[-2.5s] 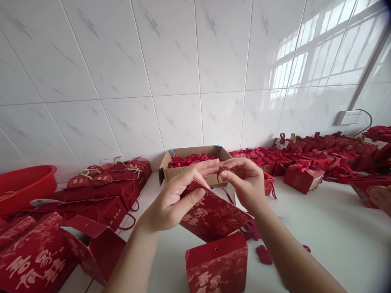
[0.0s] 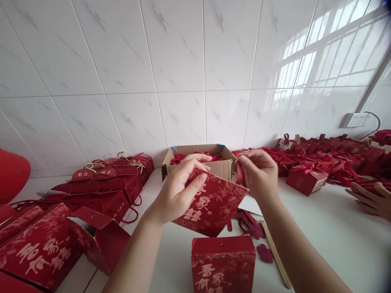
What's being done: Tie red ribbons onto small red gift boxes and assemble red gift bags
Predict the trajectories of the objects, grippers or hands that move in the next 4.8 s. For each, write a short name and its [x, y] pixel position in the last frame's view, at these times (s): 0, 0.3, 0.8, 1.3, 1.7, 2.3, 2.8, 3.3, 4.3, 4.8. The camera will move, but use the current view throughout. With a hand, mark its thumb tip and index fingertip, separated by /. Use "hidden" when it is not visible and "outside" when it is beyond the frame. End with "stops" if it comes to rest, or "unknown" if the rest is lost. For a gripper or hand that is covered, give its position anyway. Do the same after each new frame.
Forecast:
red gift box with gold characters: [211, 203] [200, 184] [214, 185] [220, 184] [221, 184] [220, 184] [208, 194] [216, 190] [224, 187] [222, 180]
dark red ribbon strap: [239, 172] [256, 168] [225, 191] [224, 194] [214, 182] [205, 186] [174, 181] [190, 208] [198, 205] [203, 215]
left hand: [206, 175]/[210, 178] [191, 160]/[193, 160] [211, 176]/[219, 177] [216, 183]/[224, 183] [223, 183]/[211, 161] [210, 194]/[206, 184] [170, 167]/[161, 159] [207, 194]/[214, 189] [214, 195]/[223, 194] [200, 207]/[225, 204]
right hand: [239, 159]/[245, 159] [259, 154]/[266, 154] [221, 179]/[227, 180] [228, 178]/[243, 157] [225, 171]/[242, 176] [226, 169]/[244, 177] [213, 196]/[234, 196] [213, 206]/[232, 208] [214, 207]/[235, 207] [221, 197]/[236, 208]

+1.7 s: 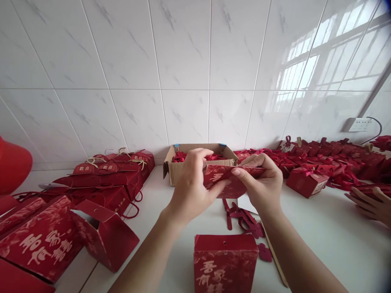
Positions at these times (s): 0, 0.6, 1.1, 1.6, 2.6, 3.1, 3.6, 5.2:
red gift box with gold characters: [227, 181] [226, 181] [214, 191] [223, 186] [231, 183] [230, 177] [231, 176] [302, 190]
dark red ribbon strap: [220, 179] [210, 183] [183, 175] [198, 202] [205, 200] [212, 209] [213, 204] [309, 171]
left hand: [227, 181]/[216, 159] [213, 191]/[209, 181] [177, 162]/[169, 154] [212, 191]/[220, 186] [219, 192]/[228, 191] [205, 203]/[231, 200] [209, 198]/[231, 195] [222, 250]/[225, 243]
right hand: [230, 169]/[246, 174] [231, 167]/[249, 175] [217, 193]/[238, 194] [218, 203]/[236, 205] [219, 204]/[240, 205] [227, 194]/[241, 205] [226, 190]/[244, 200] [301, 151]/[297, 147]

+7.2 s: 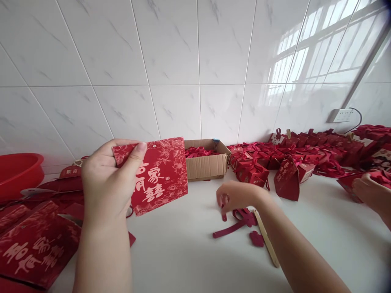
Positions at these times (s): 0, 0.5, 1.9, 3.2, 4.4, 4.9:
red gift box with gold characters: [156, 175] [153, 176] [196, 185] [201, 186] [197, 175] [208, 181]
dark red ribbon strap: [229, 230] hidden [206, 187] [219, 228] [202, 200] [207, 181]
small brass fastener: hidden hidden hidden [222, 169] [212, 166] [214, 166]
left hand: [146, 145]/[140, 145] [141, 147]/[136, 145] [196, 164]/[198, 166] [204, 173]/[221, 165] [202, 168]/[203, 150] [204, 170]/[205, 158]
right hand: [223, 214]/[222, 209] [207, 225]/[208, 222] [215, 177]/[215, 180] [223, 173]/[224, 170] [215, 169]/[215, 166] [213, 169]/[232, 146]

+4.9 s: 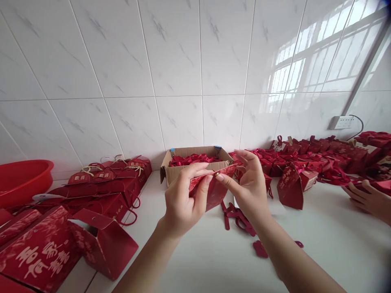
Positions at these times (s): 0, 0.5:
red gift box with gold characters: [211, 187] [213, 199]
dark red ribbon strap: [211, 187] [206, 203]
left hand: [208, 177]/[209, 165] [219, 189]/[209, 184]
right hand: [217, 176]/[233, 154] [216, 187]/[236, 190]

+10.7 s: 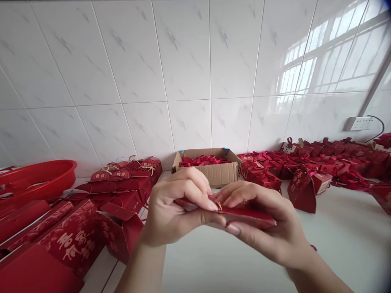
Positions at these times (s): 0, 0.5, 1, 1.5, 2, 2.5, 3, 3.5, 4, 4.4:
red gift box with gold characters: [229, 212] [228, 221] [238, 208] [246, 200] [227, 224] [232, 220] [235, 217] [235, 217] [235, 209] [239, 200]
dark red ribbon strap: hidden [220, 226] [225, 200] [211, 183] [194, 199] [207, 200] [208, 207] [210, 211] [216, 202] [211, 203]
small brass fastener: [219, 206] [227, 201] [226, 204] [225, 208] [223, 211] [227, 207] [229, 203] [230, 204] [231, 199] hidden
left hand: [232, 225]/[213, 218] [225, 199]/[216, 206] [228, 200]/[215, 179] [201, 182]/[196, 187] [183, 178]/[187, 172] [219, 195]/[234, 190] [222, 202]/[239, 198] [221, 205]/[243, 203] [217, 211]/[231, 188] [230, 208]/[238, 196]
right hand: [226, 232]/[228, 214] [226, 210]/[236, 209] [236, 186]/[248, 194] [245, 179]/[260, 185] [230, 221]/[242, 220] [232, 215]/[243, 216] [234, 210]/[244, 211] [235, 211]/[240, 210] [237, 206]/[243, 207] [240, 203]/[242, 210]

